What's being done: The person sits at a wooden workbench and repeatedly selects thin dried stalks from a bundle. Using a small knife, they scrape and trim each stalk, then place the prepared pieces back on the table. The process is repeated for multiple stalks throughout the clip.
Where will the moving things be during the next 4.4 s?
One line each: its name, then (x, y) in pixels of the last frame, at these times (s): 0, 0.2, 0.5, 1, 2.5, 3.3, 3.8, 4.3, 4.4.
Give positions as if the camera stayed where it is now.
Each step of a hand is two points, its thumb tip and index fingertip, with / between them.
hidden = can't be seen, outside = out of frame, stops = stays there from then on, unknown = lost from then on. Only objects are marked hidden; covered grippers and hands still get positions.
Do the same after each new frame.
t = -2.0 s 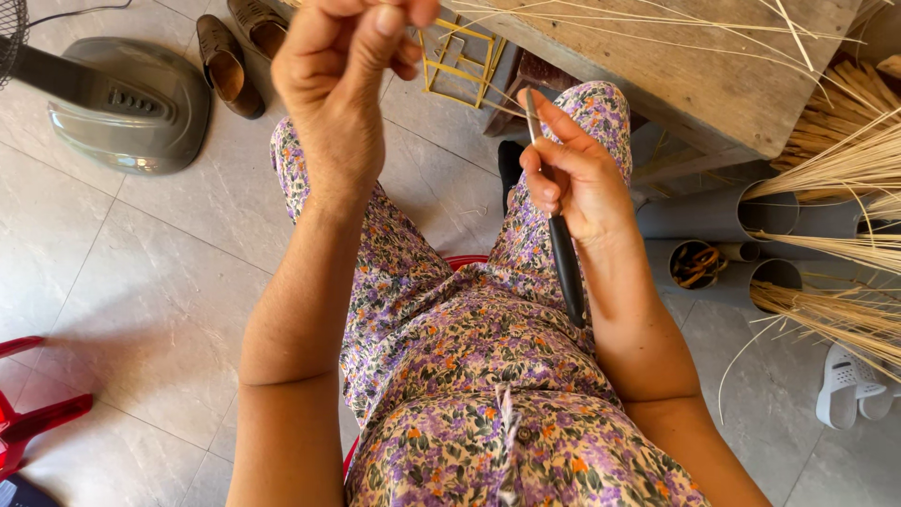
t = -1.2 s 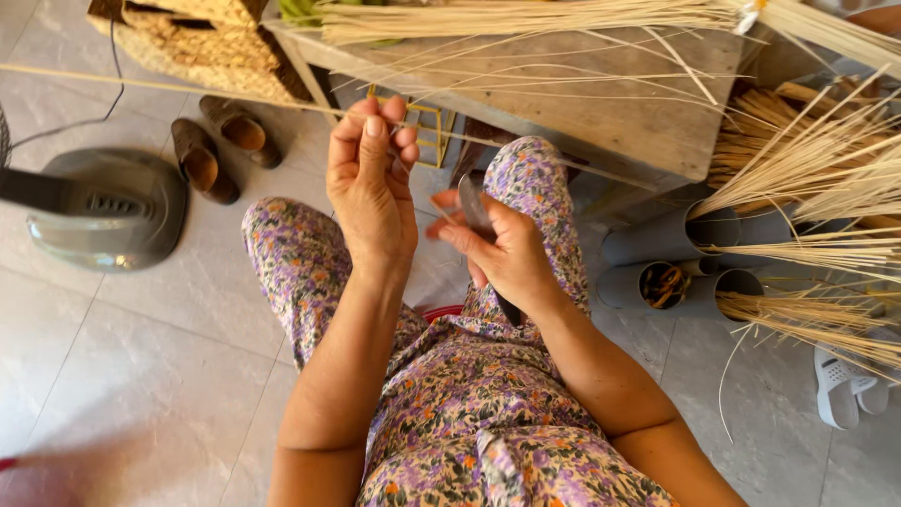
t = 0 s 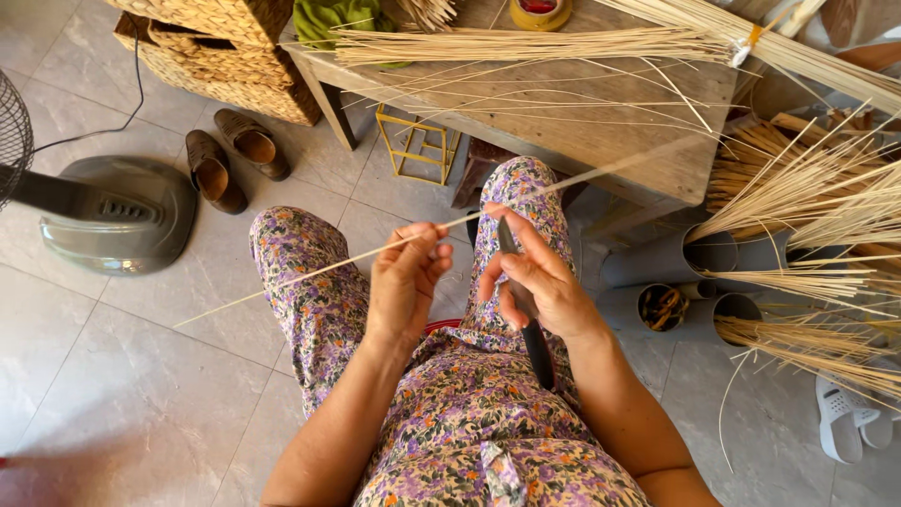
small black-handled knife: (525, 303) (525, 289) (521, 285) (522, 281) (593, 284) (482, 335) (602, 280) (489, 329) (504, 322)
thin dried stalk: (443, 227) (532, 203) (508, 213) (476, 242) (405, 308) (436, 295) (390, 313) (455, 285) (447, 289)
left hand: (423, 234)/(426, 230) (441, 285)/(456, 271) (435, 272)/(440, 249) (428, 288)/(436, 284) (362, 335)/(373, 331) (408, 322)/(419, 321) (370, 327)/(382, 324) (417, 317)/(426, 318) (412, 320)/(422, 321)
right hand: (512, 255)/(494, 212) (508, 233)/(484, 210) (502, 238)/(479, 217) (502, 238)/(487, 225) (591, 226)/(584, 230) (452, 298)/(436, 286) (609, 217)/(597, 209) (460, 291)/(443, 282) (476, 276)/(460, 273)

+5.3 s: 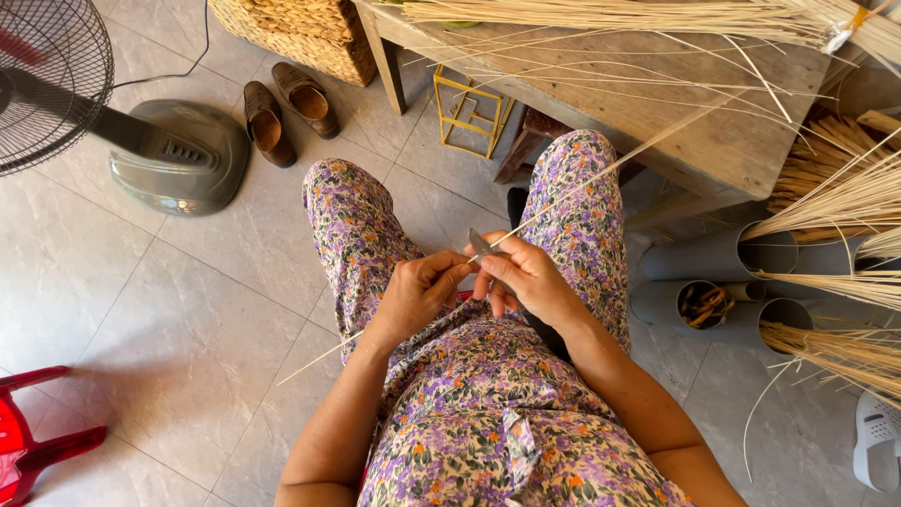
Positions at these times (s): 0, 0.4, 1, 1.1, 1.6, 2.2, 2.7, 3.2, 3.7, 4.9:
small black-handled knife: (517, 293) (622, 258) (513, 294) (520, 294) (646, 258) (531, 291) (658, 254) (529, 292) (597, 260) (559, 277)
thin dried stalk: (500, 239) (447, 263) (497, 241) (503, 240) (420, 263) (511, 235) (443, 251) (505, 240) (482, 249) (516, 229)
left hand: (464, 267)/(472, 267) (426, 274)/(436, 277) (466, 267)/(471, 266) (466, 268)/(471, 268) (415, 268)/(425, 268) (471, 265)/(478, 261) (431, 262)/(436, 251) (471, 266)/(483, 273) (442, 269)/(452, 280) (451, 266)/(458, 276)
right hand: (490, 257)/(472, 249) (623, 202)/(608, 202) (487, 261)/(471, 247) (492, 257)/(476, 249) (659, 195)/(642, 192) (504, 250)/(488, 243) (672, 192)/(656, 184) (502, 268)/(482, 246) (588, 212)/(574, 206) (540, 226)/(525, 219)

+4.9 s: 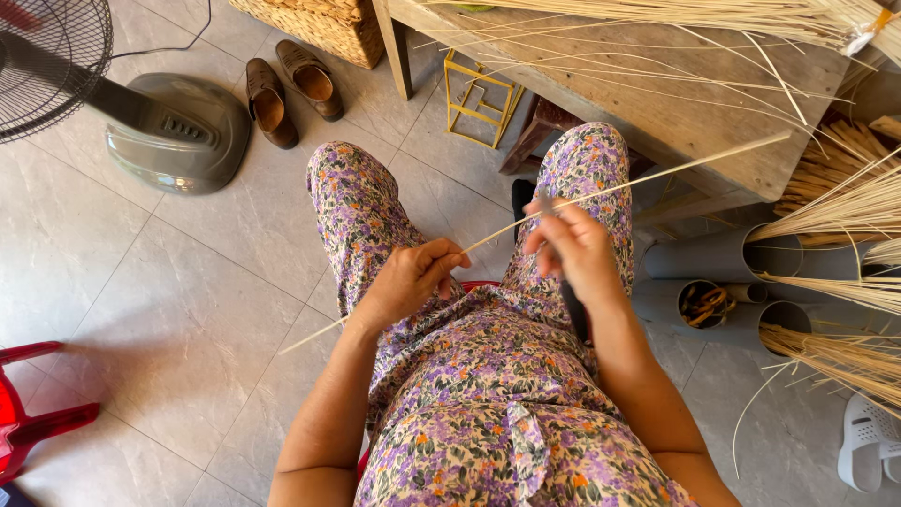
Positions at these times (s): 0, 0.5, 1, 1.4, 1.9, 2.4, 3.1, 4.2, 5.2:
small black-handled knife: (565, 270) (656, 255) (563, 273) (665, 252) (541, 283) (660, 255) (572, 274) (609, 260) (526, 293)
thin dried stalk: (524, 221) (443, 223) (516, 228) (435, 226) (510, 229) (425, 233) (480, 244) (469, 240) (346, 254)
left hand: (457, 256)/(463, 266) (417, 243)/(426, 251) (467, 257)/(475, 264) (411, 244)/(420, 250) (468, 259)/(474, 265) (409, 247)/(417, 250) (449, 262)/(453, 269) (435, 257)/(441, 267) (377, 229)/(380, 230)
right hand: (548, 218)/(533, 211) (674, 191)/(663, 174) (550, 221)/(532, 216) (689, 192)/(679, 180) (517, 242)/(499, 230) (678, 192)/(669, 181) (557, 222)/(545, 212) (609, 205)/(598, 191) (497, 269)/(461, 239)

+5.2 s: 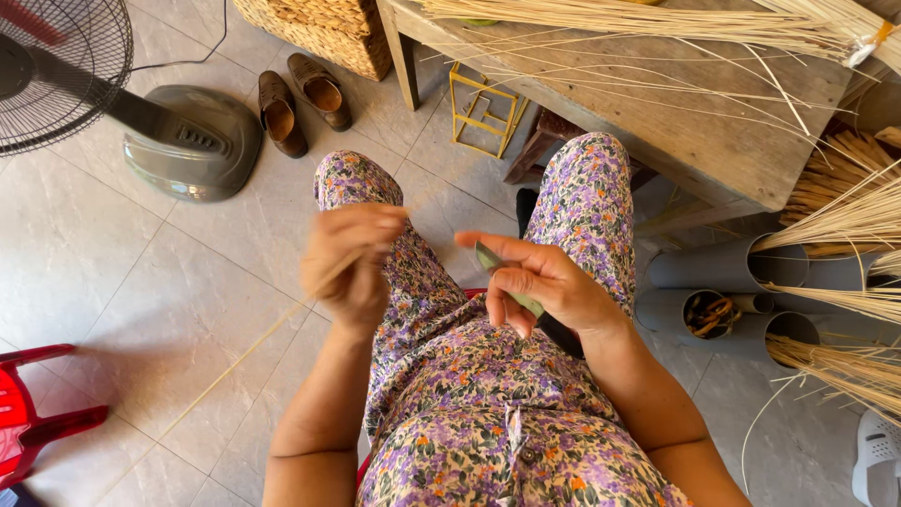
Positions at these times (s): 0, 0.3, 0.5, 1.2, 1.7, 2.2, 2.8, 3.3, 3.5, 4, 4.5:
small black-handled knife: (527, 299) (538, 281) (555, 270) (540, 283) (686, 257) (537, 292) (678, 255) (546, 284) (599, 264) (631, 269) (586, 266)
thin dried stalk: (352, 256) (476, 232) (527, 205) (551, 204) (477, 235) (548, 210) (451, 230) (545, 213) (517, 237) (462, 220) (520, 212)
left hand: (382, 233)/(385, 234) (462, 249)/(468, 233) (490, 273)/(501, 249) (478, 260)/(484, 257) (397, 265)/(406, 263) (471, 262)/(478, 262) (397, 262)/(405, 262) (462, 269)/(468, 269) (447, 274)/(453, 273) (436, 255)/(444, 259) (455, 261)/(463, 271)
right hand: (499, 274)/(464, 245) (519, 233)/(493, 213) (544, 215)/(527, 198) (524, 236)/(509, 224) (713, 193)/(704, 183) (513, 255)/(494, 236) (698, 192)/(694, 173) (523, 240)/(507, 232) (597, 210)/(585, 201) (628, 214)/(617, 190) (579, 213)/(564, 201)

